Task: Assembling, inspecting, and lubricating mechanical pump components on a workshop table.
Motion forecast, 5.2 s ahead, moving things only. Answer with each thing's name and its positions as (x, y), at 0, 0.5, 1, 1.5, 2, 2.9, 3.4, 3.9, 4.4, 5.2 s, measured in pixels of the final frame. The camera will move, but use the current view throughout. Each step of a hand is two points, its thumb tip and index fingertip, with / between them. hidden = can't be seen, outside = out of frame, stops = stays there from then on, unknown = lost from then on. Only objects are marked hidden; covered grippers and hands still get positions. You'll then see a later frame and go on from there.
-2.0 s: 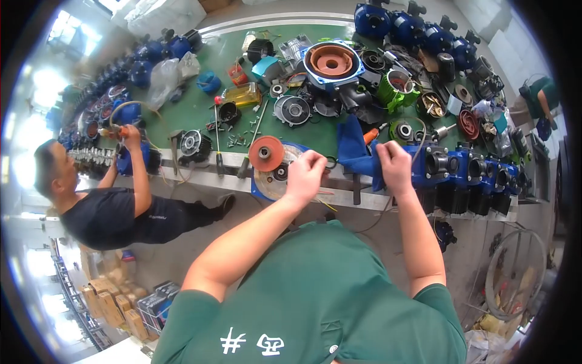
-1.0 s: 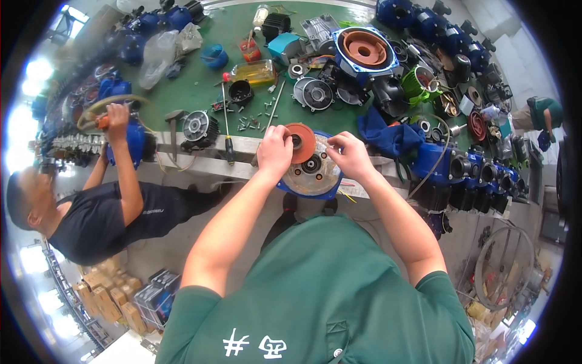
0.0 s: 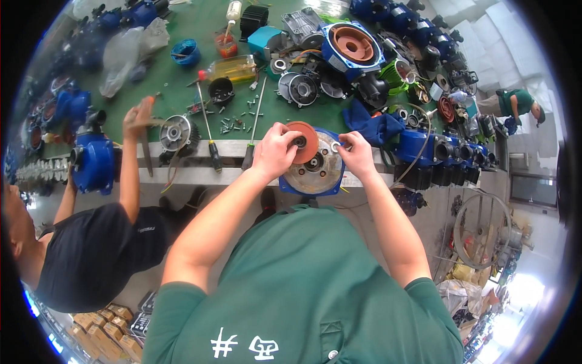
orange-red impeller disc: (298, 142) (299, 142) (300, 142) (300, 142) (311, 146) (304, 143) stops
small white seal ring: (335, 147) (336, 147) (348, 139) (358, 147) (383, 168) (416, 155) (411, 152) (406, 150) (411, 148) hidden
blue cloth: (373, 123) (373, 123) (373, 123) (373, 123) (373, 123) (393, 126) (404, 129) (403, 136) (399, 143) (399, 142)
left hand: (294, 147)/(298, 135) (295, 144)/(298, 135) (296, 146)/(301, 135) (298, 139)/(298, 135) (323, 126)/(320, 125) (382, 121)/(381, 122) (388, 131)/(388, 128) (391, 140)/(391, 140) (391, 142)/(395, 145) (392, 150)/(390, 155)
right hand: (338, 147)/(340, 139) (338, 153)/(341, 142) (356, 141)/(349, 140) (368, 147)/(358, 146) (391, 171)/(384, 169) (416, 158)/(417, 155) (404, 147)/(410, 141) (404, 153)/(409, 146) (410, 152)/(416, 148) (409, 161)/(412, 153)

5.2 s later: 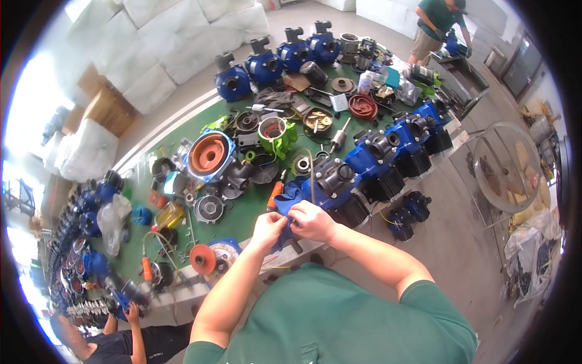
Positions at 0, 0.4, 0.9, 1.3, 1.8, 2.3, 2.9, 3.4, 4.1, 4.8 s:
left hand: (287, 218)/(286, 224) (286, 215)/(288, 216) (286, 216)/(287, 216) (285, 215)/(287, 216) (283, 213)/(285, 211) (284, 215)/(285, 214) (285, 213)/(285, 212) (284, 211)/(285, 206) (280, 209)/(281, 206) (276, 207)/(278, 204)
right hand: (294, 224)/(292, 215) (294, 223)/(290, 215) (293, 215)/(293, 213) (292, 216)/(293, 211) (289, 216)/(287, 209) (289, 215)/(288, 209) (289, 213)/(288, 207) (296, 212)/(295, 205) (286, 206)/(288, 205) (297, 192)/(297, 188)

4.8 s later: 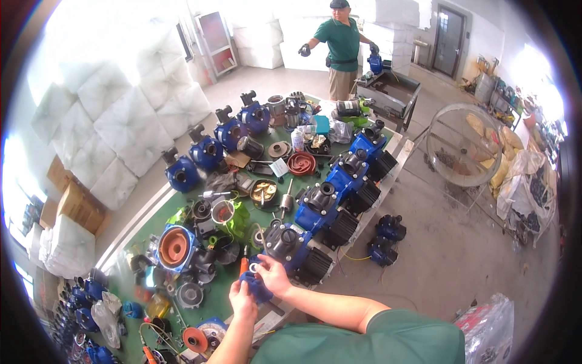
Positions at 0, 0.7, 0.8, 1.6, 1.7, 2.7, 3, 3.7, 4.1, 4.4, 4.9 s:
small white seal ring: (255, 268) (250, 269) (250, 270) hidden hidden (259, 287) (268, 285) (305, 296) (286, 314) (278, 331) (294, 336)
blue cloth: (256, 285) (254, 289) (255, 287) (255, 290) (255, 291) (248, 282) (244, 252) (249, 260) stops
left hand: (244, 280)/(245, 278) (244, 277)/(246, 277) (248, 278)/(251, 278) (247, 281)/(249, 281) (245, 278)/(248, 279) (238, 277)/(239, 275) (238, 263)/(228, 248) (216, 346)/(212, 343) (203, 338)/(197, 335) (197, 334)/(191, 329) (195, 333)/(193, 329)
right hand: (257, 263)/(257, 260) (249, 278)/(248, 279) (251, 269)/(250, 270) (250, 282)/(251, 286) (249, 283)/(248, 286) (258, 286)/(258, 283) (266, 283)/(268, 285) (306, 294)/(307, 292) (286, 313)/(287, 310) (280, 329)/(280, 328) (295, 336)/(295, 334)

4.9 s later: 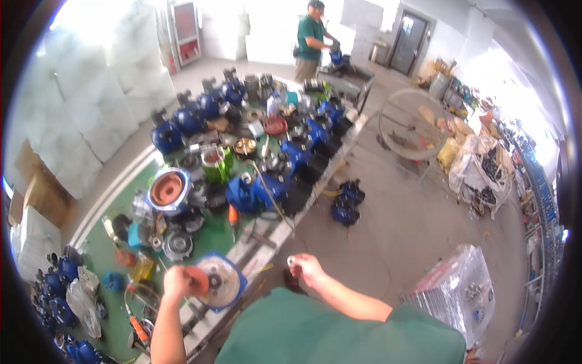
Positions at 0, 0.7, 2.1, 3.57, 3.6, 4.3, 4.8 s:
small white seal ring: (291, 260) (291, 261) (288, 256) (242, 270) (242, 270) (247, 272) (248, 270)
left hand: (189, 281)/(186, 277) (196, 285)/(193, 283) (186, 276)/(184, 271) (244, 277)/(239, 268) (244, 277)/(239, 268) (248, 280)/(243, 270) (250, 278)/(243, 267)
right hand: (292, 259)/(291, 259) (292, 259)/(291, 259) (289, 255)/(288, 255) (243, 269)/(242, 269) (243, 269)/(242, 268) (248, 269)/(247, 265) (250, 263)/(247, 267)

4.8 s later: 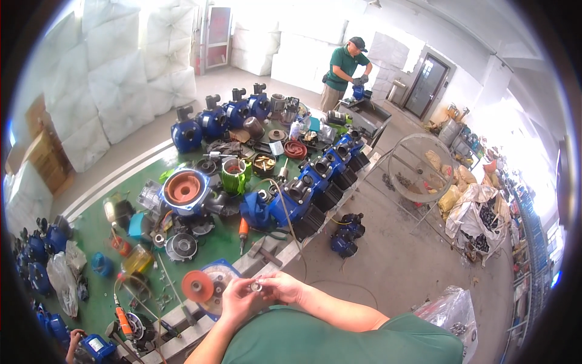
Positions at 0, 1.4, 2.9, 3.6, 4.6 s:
orange-red impeller disc: (197, 286) (197, 286) (201, 289) (192, 297) (234, 262)
small white seal ring: (256, 286) (229, 289) (223, 261) stops
left hand: (258, 293)/(254, 282) (241, 287)/(238, 283) (192, 298)/(188, 295) (184, 301)/(182, 300) (230, 267)/(226, 264)
right hand: (261, 280)/(256, 283) (245, 282)/(243, 280) (230, 259)/(230, 259) (246, 228)/(256, 221) (255, 222)/(254, 224)

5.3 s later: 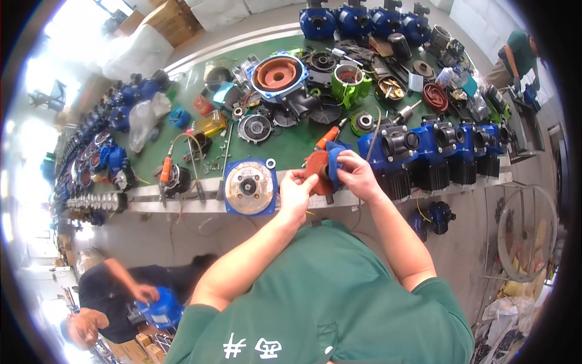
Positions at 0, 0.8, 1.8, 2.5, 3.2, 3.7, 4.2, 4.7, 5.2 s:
orange-red impeller disc: (319, 173) (323, 170) (326, 158) (326, 175) (325, 180) (306, 170) (231, 211) (230, 189) (244, 180)
blue cloth: (336, 162) (339, 167) (344, 162) (343, 188) (341, 176) (336, 179) (349, 107) (342, 109) (342, 109)
left hand: (315, 176)/(308, 173) (322, 173)/(313, 166) (330, 168)/(325, 161) (319, 173)/(317, 169) (316, 180)/(311, 177) (304, 181)/(297, 171) (215, 218)/(217, 216) (215, 193)/(220, 191) (230, 182)/(234, 180)
right hand: (335, 172)/(331, 165) (337, 170)/(338, 164) (342, 161)/(341, 158) (338, 195)/(339, 192) (339, 181)/(337, 176) (343, 171)/(344, 168) (329, 151)/(324, 142) (287, 164)/(294, 160) (292, 166)/(298, 159)

